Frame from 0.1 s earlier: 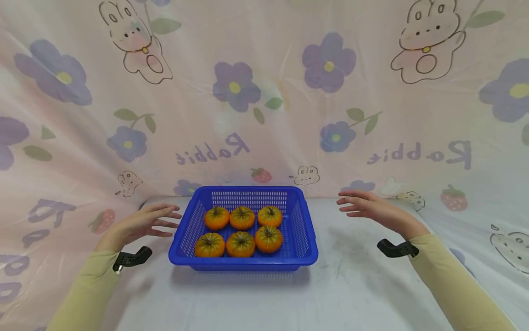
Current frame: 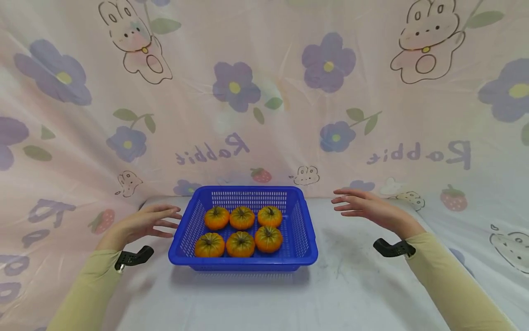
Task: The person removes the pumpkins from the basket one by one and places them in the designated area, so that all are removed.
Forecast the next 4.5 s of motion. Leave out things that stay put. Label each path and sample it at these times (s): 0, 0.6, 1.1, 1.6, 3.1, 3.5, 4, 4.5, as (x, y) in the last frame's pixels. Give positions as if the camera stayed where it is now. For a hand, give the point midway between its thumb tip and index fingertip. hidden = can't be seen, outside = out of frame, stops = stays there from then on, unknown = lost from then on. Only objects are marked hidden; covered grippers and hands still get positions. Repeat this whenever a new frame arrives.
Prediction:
left hand: (177, 212) (185, 216) stops
right hand: (343, 197) (311, 190) (291, 189) (283, 192) (274, 202) (272, 205) (272, 211) (271, 211)

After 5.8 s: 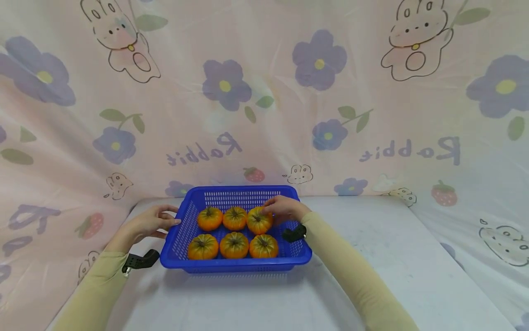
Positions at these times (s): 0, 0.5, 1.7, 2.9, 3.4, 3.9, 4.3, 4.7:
small orange pumpkin: (260, 220) (266, 205) (314, 193) (316, 214) stops
right hand: (263, 213) (273, 197) (327, 188) (329, 212) (330, 207) (332, 210) (339, 208) (346, 190)

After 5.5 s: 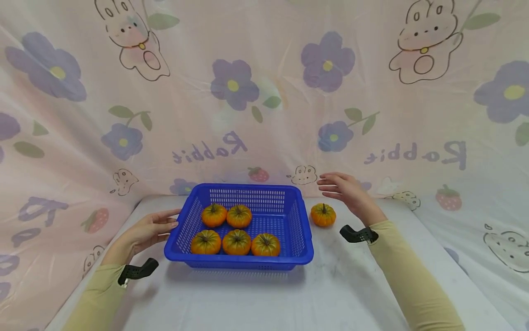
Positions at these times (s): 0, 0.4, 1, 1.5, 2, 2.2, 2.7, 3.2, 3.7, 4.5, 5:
small orange pumpkin: (266, 246) (266, 246) (266, 246) (266, 246) (266, 246) (266, 246) (266, 246) (266, 246) (267, 246) (271, 240) (285, 214)
right hand: (326, 176) (301, 188) (279, 205) (267, 211) (260, 221) (259, 225) (257, 228) (259, 235) (262, 239) (269, 235) (289, 207)

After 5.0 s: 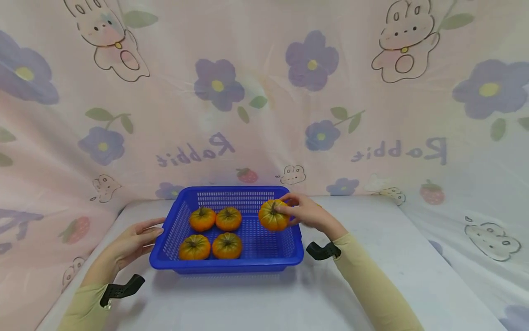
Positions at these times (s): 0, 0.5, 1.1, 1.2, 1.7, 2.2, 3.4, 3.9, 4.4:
small orange pumpkin: (274, 215) (296, 205) (327, 212) (331, 213) (345, 224) (346, 225) (339, 215) stops
right hand: (278, 208) (303, 199) (337, 205) (342, 206) (356, 220) (358, 221) (352, 213) (351, 212) (355, 214)

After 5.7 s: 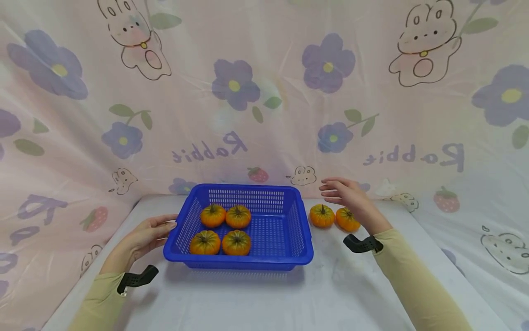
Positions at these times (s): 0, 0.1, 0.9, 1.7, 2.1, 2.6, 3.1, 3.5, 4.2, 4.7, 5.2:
right hand: (328, 181) (317, 182) (272, 198) (250, 214) (245, 221) (243, 223) (240, 225) (239, 229) (236, 237) (236, 242) (237, 242)

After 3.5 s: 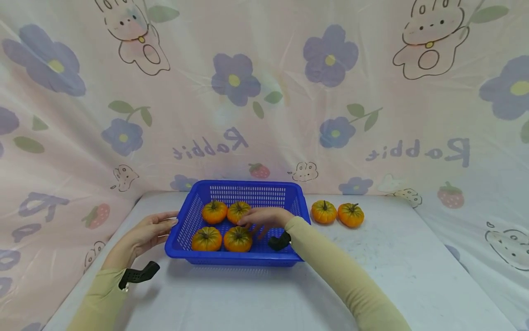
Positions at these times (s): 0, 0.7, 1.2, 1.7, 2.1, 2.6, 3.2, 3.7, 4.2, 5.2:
small orange pumpkin: (238, 240) (236, 243) (237, 243) (237, 243) (237, 240) (241, 224) (268, 206) (296, 194) (322, 191) (359, 199)
right hand: (240, 225) (237, 234) (238, 238) (238, 239) (239, 233) (246, 214) (274, 197) (303, 186) (332, 185) (374, 195)

